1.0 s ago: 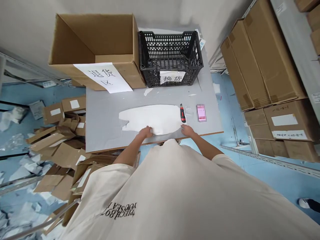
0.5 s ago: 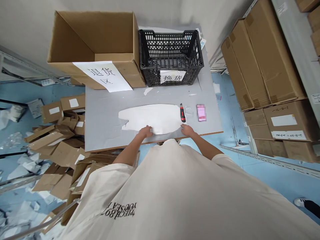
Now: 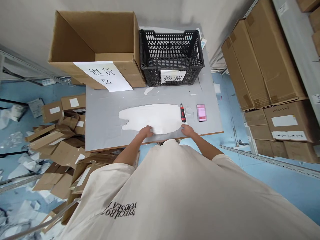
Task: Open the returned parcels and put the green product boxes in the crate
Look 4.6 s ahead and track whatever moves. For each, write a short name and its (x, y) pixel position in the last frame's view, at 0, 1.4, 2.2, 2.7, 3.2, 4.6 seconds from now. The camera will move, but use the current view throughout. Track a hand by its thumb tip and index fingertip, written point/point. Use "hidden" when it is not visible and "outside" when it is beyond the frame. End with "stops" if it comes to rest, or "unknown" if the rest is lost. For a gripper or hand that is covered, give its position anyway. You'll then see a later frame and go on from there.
small taped cardboard parcel: (83, 177) (83, 177) (83, 177) (83, 177) (83, 177) (82, 187)
left hand: (152, 134)/(152, 128) (152, 134)/(152, 128) (148, 135)/(145, 129) (146, 138)/(141, 131) (117, 164)/(113, 158) (90, 192)/(82, 193)
right hand: (182, 130)/(181, 125) (182, 130)/(180, 126) (177, 127)/(174, 123) (171, 127)/(168, 123) (134, 147)/(131, 143) unknown

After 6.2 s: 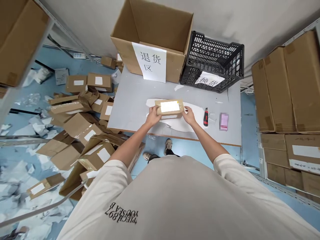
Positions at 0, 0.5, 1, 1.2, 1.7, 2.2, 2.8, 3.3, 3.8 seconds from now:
large cardboard parcel with white labels: (98, 156) (98, 156) (98, 156) (100, 157) (104, 152) (98, 157) (80, 144) (119, 111) (143, 108)
left hand: (160, 116)/(159, 107) (129, 131)/(127, 124) (97, 171)/(95, 165) (96, 172)/(94, 165) (101, 164)/(97, 157) (98, 178)/(93, 172) (69, 173)/(52, 167) (106, 134)/(102, 123) unknown
right hand: (182, 111)/(182, 106) (145, 116)/(143, 112) (112, 151)/(110, 148) (110, 155)/(108, 153) (114, 150)/(113, 148) (102, 156)/(101, 148) (85, 145)/(86, 133) (128, 117)/(131, 108) (148, 116)/(151, 109)

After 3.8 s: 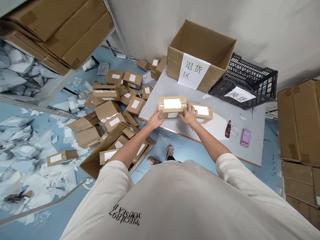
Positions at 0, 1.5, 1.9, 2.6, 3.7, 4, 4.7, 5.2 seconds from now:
large cardboard parcel with white labels: (172, 106) (179, 105) stops
flat cardboard parcel with white label: (109, 157) (118, 172) (121, 170) (105, 161) (150, 105) (159, 101) (173, 97) (170, 102)
right hand: (178, 114)/(181, 109) (114, 171)/(111, 165) (120, 167)/(117, 161) (110, 165)/(107, 154) (158, 115)/(156, 105) (164, 111)/(164, 102) (180, 97)/(180, 93) (175, 107)/(177, 94)

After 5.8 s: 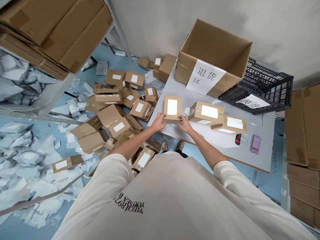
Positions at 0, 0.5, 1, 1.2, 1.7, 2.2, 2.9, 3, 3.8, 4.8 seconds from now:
large cardboard parcel with white labels: (207, 113) (207, 113) (207, 113) (204, 113) (201, 112) (198, 109) (191, 109) (190, 110) (184, 107) (181, 106)
flat cardboard parcel with white label: (172, 109) (170, 107) (166, 105) (165, 104) (165, 104) (165, 104) (166, 104) (165, 105) (166, 103) (163, 100)
left hand: (164, 123)/(167, 116) (166, 120)/(167, 112) (173, 116)/(175, 109) (186, 116)/(189, 109) (194, 113)/(194, 102) (189, 111)/(191, 97) (174, 116)/(175, 106) (172, 117)/(173, 108) (167, 121)/(169, 108) (208, 120)/(210, 113)
right hand: (178, 123)/(177, 117) (173, 119)/(174, 112) (189, 113)/(188, 108) (211, 113)/(211, 108) (214, 113)/(217, 107) (212, 113)/(217, 107) (193, 122)/(196, 119) (194, 121)/(193, 118) (182, 123)/(188, 112) (229, 124)/(229, 119)

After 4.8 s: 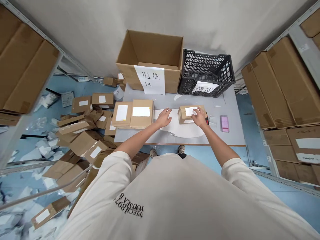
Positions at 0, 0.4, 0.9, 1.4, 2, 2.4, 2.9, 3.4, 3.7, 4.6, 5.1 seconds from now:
small taped cardboard parcel: (191, 114) (189, 114) (187, 114) (186, 122) (188, 122) (188, 121) (189, 114) (189, 114) (191, 113) (188, 120) (193, 113)
left hand: (170, 118)/(171, 110) (181, 115)/(179, 108) (177, 117)/(177, 104) (177, 116)/(172, 111) (180, 120)/(176, 112) (181, 113)/(175, 109) (181, 113)/(177, 109) (182, 112)/(179, 106) (182, 109)/(180, 107) (181, 119)/(176, 112) (184, 113)/(181, 108)
right hand: (192, 115)/(193, 110) (200, 113)/(202, 108) (196, 117)/(200, 110) (197, 119)/(196, 120) (198, 120)/(197, 116) (199, 114)/(199, 112) (200, 114)/(201, 114) (200, 113)/(201, 108) (201, 112)/(205, 105) (199, 120)/(198, 115) (204, 113)/(205, 112)

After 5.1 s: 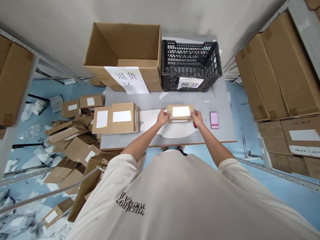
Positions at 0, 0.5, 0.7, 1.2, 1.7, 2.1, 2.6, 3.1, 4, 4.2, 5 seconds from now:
small taped cardboard parcel: (181, 113) (181, 114) (178, 113) (169, 110) (177, 111) (175, 111) (164, 111) (169, 113) (175, 114) stops
red and black utility knife: (195, 124) (195, 124) (195, 124) (195, 124) (195, 124) (195, 124) (195, 124) (195, 124) (199, 117) (200, 114) (194, 108)
left hand: (169, 113)/(166, 109) (172, 119)/(176, 114) (172, 117)/(173, 113) (168, 112)/(168, 105) (169, 114)/(171, 109) (175, 115)/(178, 115) (160, 113)/(159, 109) (156, 117)/(156, 112) (166, 122)/(170, 117) (166, 122)/(169, 117) (165, 126)/(170, 119)
right hand: (190, 112)/(192, 111) (190, 115)/(191, 115) (191, 112)/(189, 112) (173, 111)/(179, 108) (184, 113)/(188, 107) (187, 109)/(184, 111) (173, 110)/(173, 113) (179, 115)/(179, 112) (196, 122)/(197, 121) (192, 121)/(195, 120) (192, 111)/(190, 109)

